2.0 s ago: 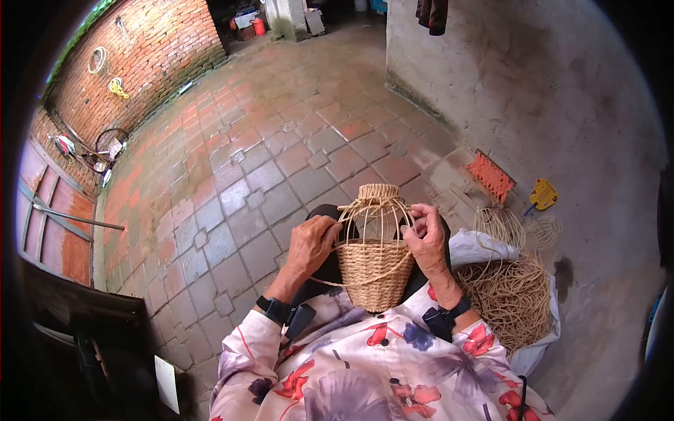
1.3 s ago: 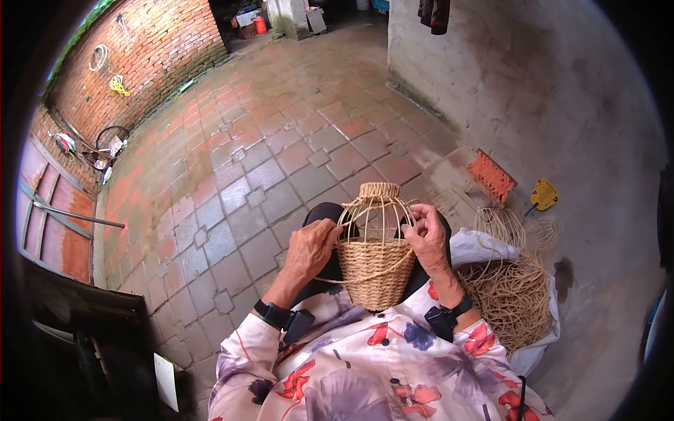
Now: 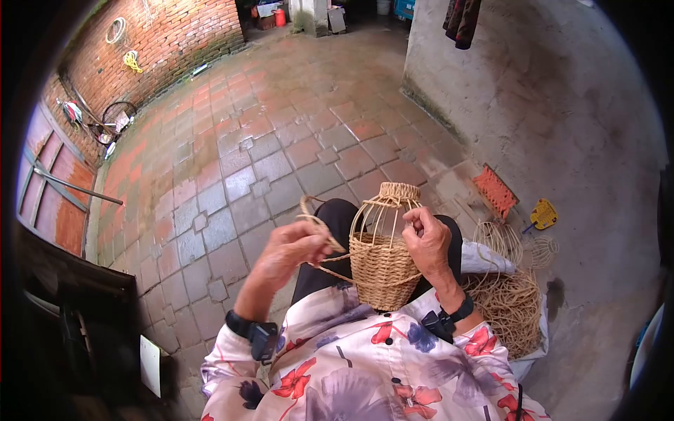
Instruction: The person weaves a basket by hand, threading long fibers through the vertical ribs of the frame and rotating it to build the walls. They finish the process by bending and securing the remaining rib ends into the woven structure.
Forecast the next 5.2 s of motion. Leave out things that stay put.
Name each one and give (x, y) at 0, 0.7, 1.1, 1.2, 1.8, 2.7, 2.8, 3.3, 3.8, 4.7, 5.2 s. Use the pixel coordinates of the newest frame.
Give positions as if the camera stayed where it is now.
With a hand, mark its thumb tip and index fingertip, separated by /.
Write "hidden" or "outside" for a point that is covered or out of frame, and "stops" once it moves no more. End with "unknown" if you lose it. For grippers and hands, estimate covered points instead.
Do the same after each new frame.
long twisted weaving fiber: (321, 225) (366, 202) (360, 220) (362, 219) (384, 212) (330, 234) (354, 227) (282, 235) (341, 232) (312, 232) (315, 215)
left hand: (320, 234)/(327, 236) (369, 225)/(370, 212) (347, 222)/(348, 222) (353, 221)/(353, 222) (372, 222)/(379, 211) (295, 224)/(287, 207) (337, 232)/(332, 220) (226, 234)/(220, 234) (334, 231)/(326, 237) (336, 236)/(345, 244) (359, 224)/(359, 222)
right hand: (410, 228)/(409, 219) (412, 230)/(412, 223) (422, 232)/(423, 227) (421, 232)/(423, 227) (408, 227)/(421, 210) (407, 230)/(415, 212) (406, 229)/(414, 211) (426, 227)/(426, 215) (432, 248)/(425, 242) (383, 217)/(395, 199) (404, 220)/(410, 209)

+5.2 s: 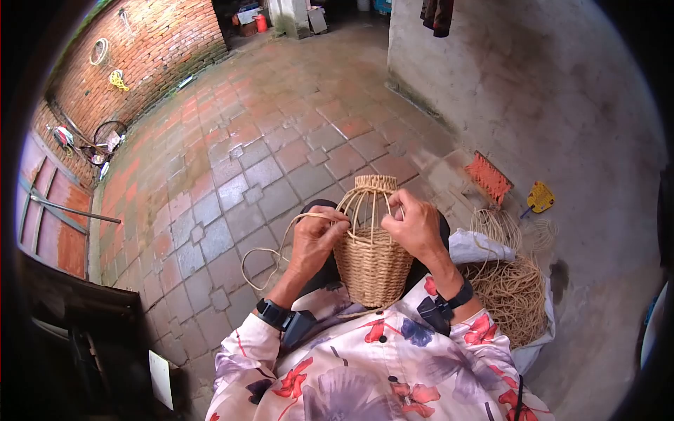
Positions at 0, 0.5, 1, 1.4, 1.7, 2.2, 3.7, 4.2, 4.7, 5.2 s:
long twisted weaving fiber: (298, 219) (309, 206) (298, 189) (356, 215) (364, 210) (321, 219) (352, 202) (319, 219) (316, 222) (337, 228)
left hand: (343, 224)/(343, 223) (349, 229)/(341, 212) (311, 218)/(317, 222) (353, 223)/(356, 212) (357, 218)/(363, 203) (298, 228)/(297, 220) (343, 218)/(342, 205) (313, 222)/(312, 206) (299, 227)/(296, 229) (333, 224)/(331, 219)
right hand: (388, 216)/(394, 205) (398, 217)/(401, 206) (411, 219)/(412, 210) (409, 220)/(410, 212) (406, 223)/(417, 204) (389, 223)/(403, 192) (384, 225)/(398, 196) (390, 226)/(405, 195) stops

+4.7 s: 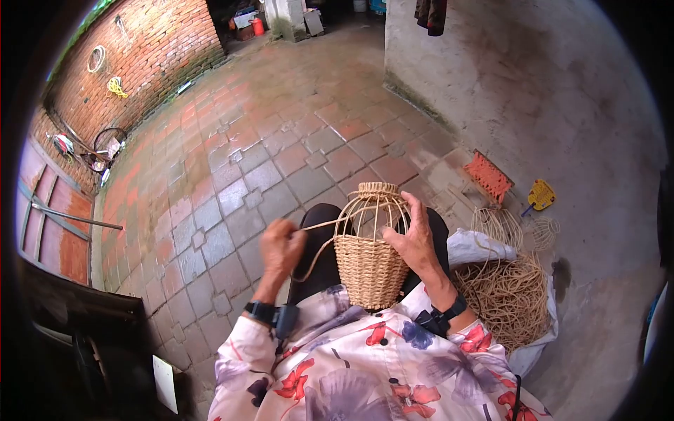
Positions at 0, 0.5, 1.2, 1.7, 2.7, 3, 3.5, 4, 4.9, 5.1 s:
long twisted weaving fiber: (313, 226) (333, 233) (339, 223) (278, 277) (293, 230) (295, 227) (306, 209) (348, 235) (359, 195) (360, 194)
left hand: (296, 232)/(293, 234) (329, 229)/(328, 224) (339, 223)/(336, 218) (197, 327)/(193, 324) (330, 231)/(337, 229) (349, 226)/(347, 213) (320, 229)/(324, 231) (334, 228)/(339, 234) (361, 211)/(360, 206) (363, 211)/(361, 204)
right hand: (389, 228)/(404, 194) (389, 229)/(405, 194) (390, 231)/(406, 194) (391, 230)/(407, 194) (398, 228)/(400, 199) (402, 231)/(404, 201) (409, 233)/(412, 208) (418, 209)/(423, 196) (377, 224)/(393, 192) (379, 225)/(394, 193)

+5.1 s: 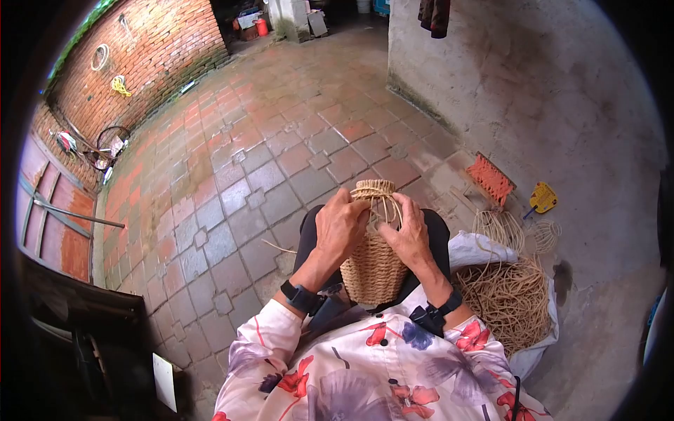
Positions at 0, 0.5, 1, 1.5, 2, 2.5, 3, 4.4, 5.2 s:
long twisted weaving fiber: (363, 195) (365, 197) (357, 203) (362, 218) (360, 221) (340, 221) (360, 213) (312, 258) (342, 270)
left hand: (366, 212)/(364, 205) (363, 218)/(364, 206) (348, 234)/(346, 220) (348, 232)/(349, 221) (343, 228)/(344, 219) (322, 228)/(320, 215) (351, 223)/(350, 217) (279, 240)/(279, 236) (340, 251)/(345, 266)
right hand: (381, 226)/(397, 195) (382, 225)/(398, 194) (383, 228)/(399, 196) (383, 227)/(399, 196) (384, 228)/(399, 196) (384, 228)/(400, 197) (383, 227)/(398, 197) (385, 224)/(399, 193) (392, 233)/(411, 198)

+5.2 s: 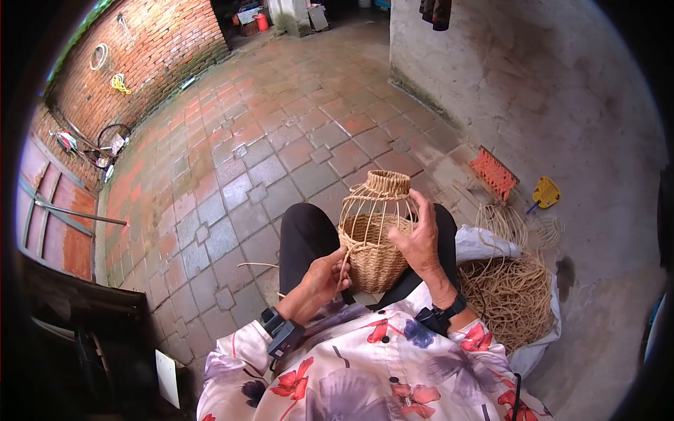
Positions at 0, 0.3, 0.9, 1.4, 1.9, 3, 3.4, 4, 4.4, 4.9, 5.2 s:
long twisted weaving fiber: (343, 265) (330, 229) (369, 201) (315, 219) (354, 217) (314, 235) (329, 209) (375, 209) (342, 238) (325, 218) (351, 204)
left hand: (342, 246)/(346, 261) (337, 233)/(337, 237) (355, 226)/(351, 210) (316, 233)/(320, 239) (352, 224)/(357, 225) (294, 229)/(299, 227) (331, 222)/(338, 220) (362, 227)/(368, 215) (332, 236)/(332, 232) (335, 221)/(335, 221) (347, 222)/(341, 212)
right hand: (394, 228)/(413, 192) (394, 228)/(411, 193) (400, 224)/(408, 194) (382, 223)/(400, 190) (389, 224)/(400, 188) (382, 223)/(396, 191) (386, 228)/(397, 194) (411, 220)/(408, 200) (416, 240)/(410, 236) (378, 225)/(383, 204) (376, 222)/(380, 197)

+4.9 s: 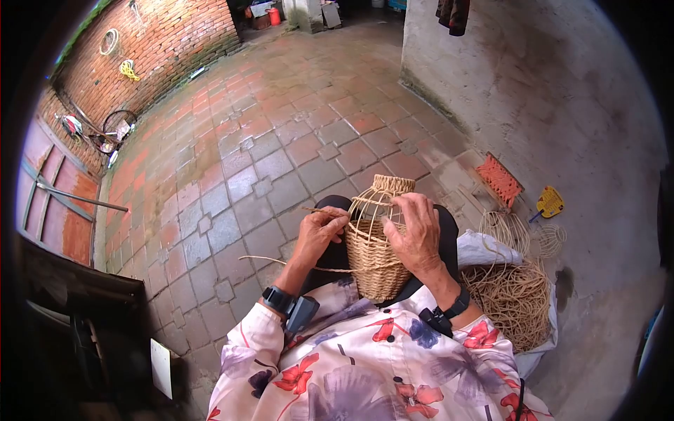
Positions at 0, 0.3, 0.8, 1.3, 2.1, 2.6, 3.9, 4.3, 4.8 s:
long twisted weaving fiber: (335, 214) (362, 201) (366, 228) (356, 226) (362, 225) (354, 225) (445, 178) (418, 198) (422, 221)
left hand: (345, 217)/(345, 217) (357, 219)/(352, 208) (360, 222)/(361, 216) (343, 218)/(348, 218) (355, 214)/(359, 200) (341, 226)/(346, 217) (366, 258)/(361, 257) (331, 231)/(330, 243) (335, 235)/(331, 246)
right hand: (389, 223)/(396, 203) (387, 220)/(392, 195) (417, 219)/(418, 198) (413, 224)/(416, 199) (414, 223)/(419, 200) (417, 225)/(425, 203) (470, 184)/(474, 181) (441, 209)/(435, 201) (427, 244)/(422, 229)

